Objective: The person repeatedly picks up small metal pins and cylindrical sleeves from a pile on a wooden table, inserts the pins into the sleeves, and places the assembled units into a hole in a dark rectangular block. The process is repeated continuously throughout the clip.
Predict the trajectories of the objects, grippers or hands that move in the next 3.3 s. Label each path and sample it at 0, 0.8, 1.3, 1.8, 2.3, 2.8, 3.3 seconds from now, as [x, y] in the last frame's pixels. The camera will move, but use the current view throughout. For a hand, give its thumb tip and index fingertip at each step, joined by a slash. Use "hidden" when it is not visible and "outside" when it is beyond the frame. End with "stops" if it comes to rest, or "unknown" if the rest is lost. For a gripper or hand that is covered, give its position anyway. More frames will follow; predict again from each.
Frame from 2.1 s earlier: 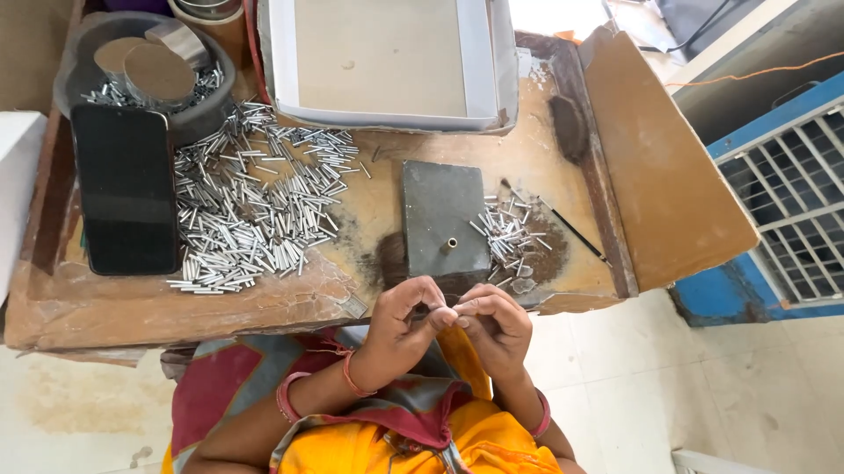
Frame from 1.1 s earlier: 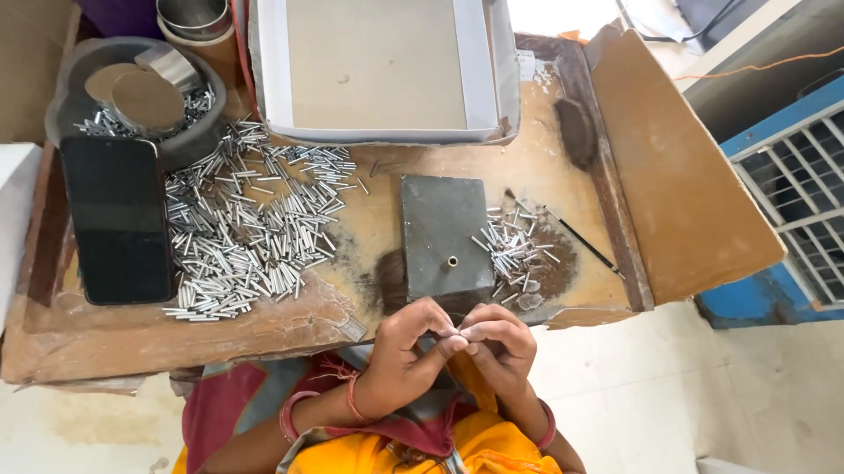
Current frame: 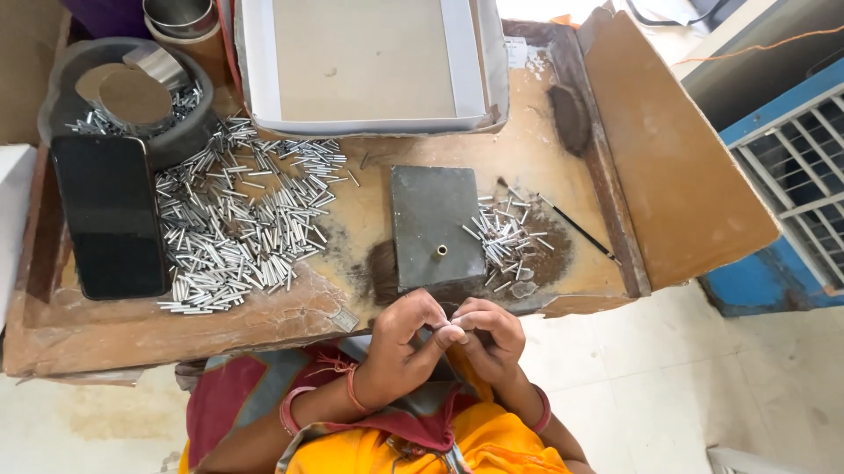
small silver metal sleeve: [451, 323] [454, 325] [450, 325] [441, 323] [441, 314] [441, 259] hidden
left hand: [458, 330]/[440, 327] [459, 332]/[443, 325] [449, 329]/[434, 330] [441, 326]/[429, 331] [435, 317]/[427, 319] [407, 290]/[398, 247] [349, 218]/[379, 215]
right hand: [455, 330]/[462, 322] [456, 334]/[461, 326] [457, 329]/[461, 322] [447, 326]/[452, 323] [445, 316]/[451, 316] [449, 264]/[441, 250] [404, 283]/[395, 275]

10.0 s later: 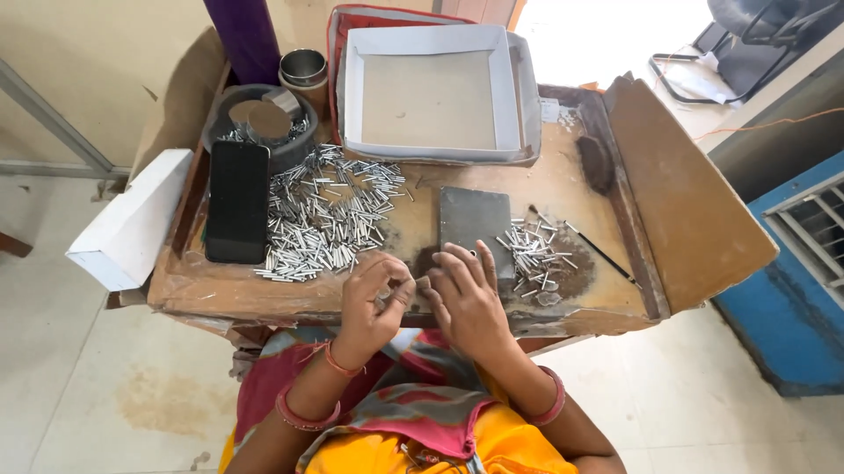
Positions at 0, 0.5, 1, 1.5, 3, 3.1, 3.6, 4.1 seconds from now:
small silver metal sleeve: hidden hidden hidden [479, 280] [480, 293] [482, 297] [479, 296] [463, 301]
left hand: [410, 280]/[403, 277] [418, 266]/[422, 255] [389, 241]/[400, 227] [469, 286]/[475, 277] [475, 300]/[470, 296] [476, 303]/[472, 300] [473, 302]/[466, 300] [462, 308]/[453, 302]
right hand: [433, 290]/[432, 268] [464, 297]/[464, 289] [467, 301]/[470, 294] [493, 287]/[486, 285] [489, 303]/[488, 295] [491, 305]/[488, 296] [496, 304]/[488, 291] [474, 308]/[474, 298]

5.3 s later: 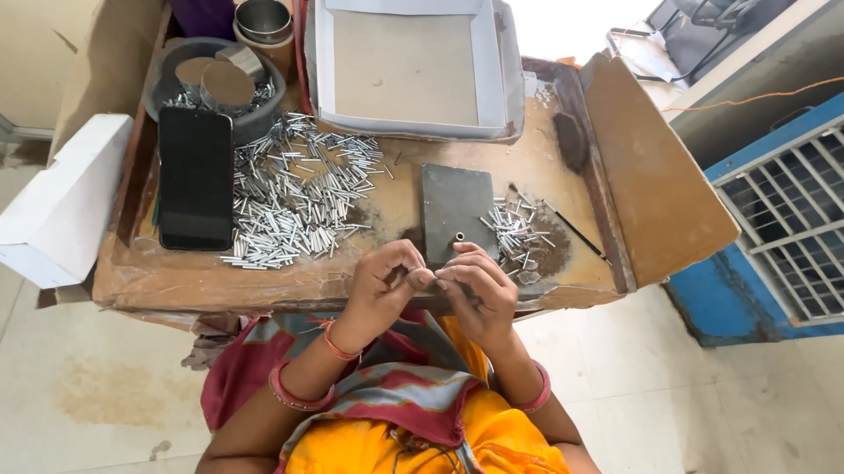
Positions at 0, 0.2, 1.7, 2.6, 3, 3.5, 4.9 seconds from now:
small silver metal sleeve: [434, 275] [440, 272] [499, 228] hidden hidden hidden hidden
left hand: [431, 273]/[417, 278] [437, 272]/[422, 273] [412, 271]/[416, 218] [404, 224]/[401, 214] [405, 252]/[402, 236] [418, 273]/[426, 239] [407, 271]/[405, 271]
right hand: [440, 279]/[445, 273] [448, 274]/[453, 271] [498, 229]/[498, 217] [415, 244]/[413, 231] [413, 248]/[415, 239] [443, 260]/[441, 257] [415, 284]/[417, 265]

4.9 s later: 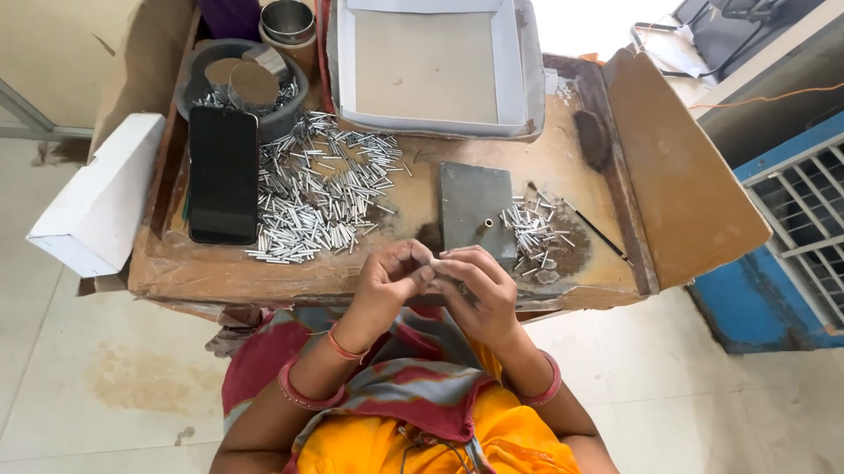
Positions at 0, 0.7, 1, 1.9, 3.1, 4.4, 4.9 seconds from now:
small silver metal sleeve: hidden hidden [462, 258] [466, 273] [472, 280] [480, 285] [477, 274]
left hand: [431, 268]/[428, 268] [393, 221]/[397, 211] [448, 260]/[454, 251] [458, 290]/[472, 280] [466, 287]/[458, 282] [479, 286]/[464, 287] [472, 273]/[464, 278]
right hand: [439, 281]/[441, 262] [457, 278]/[458, 273] [471, 264]/[470, 263] [487, 286]/[486, 280] [475, 292]/[487, 256] [484, 291]/[490, 286] [481, 277]/[485, 275]

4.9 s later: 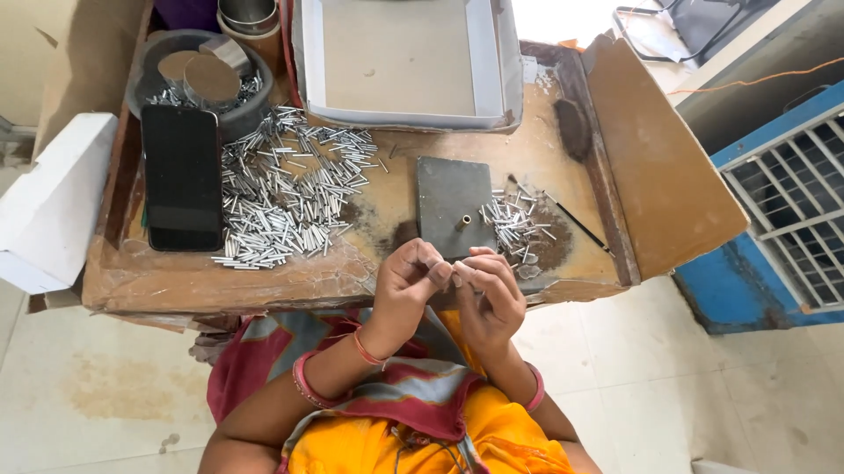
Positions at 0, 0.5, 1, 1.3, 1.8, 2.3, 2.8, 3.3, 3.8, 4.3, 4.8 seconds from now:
small silver metal sleeve: [452, 267] [478, 229] [471, 227] stops
small silver metal sleeve: hidden hidden hidden hidden hidden hidden hidden hidden [429, 276] [434, 268] [458, 276]
left hand: [447, 267]/[438, 272] [421, 283]/[421, 226] [392, 208]/[407, 201] [393, 237]/[396, 223] [399, 252]/[398, 240] [364, 243]/[370, 231] [365, 242]/[373, 232] [363, 242]/[364, 226] [410, 286]/[425, 274] [430, 274]/[427, 277] [401, 261]/[406, 226]
right hand: [455, 271]/[459, 269] [489, 234]/[493, 225] [410, 255]/[403, 246] [409, 251]/[405, 238] [411, 248]/[413, 237] [415, 297]/[414, 281] [420, 288]/[422, 278] [404, 281]/[404, 273] [436, 281]/[429, 278] [439, 280]/[440, 272] [453, 278]/[455, 278]

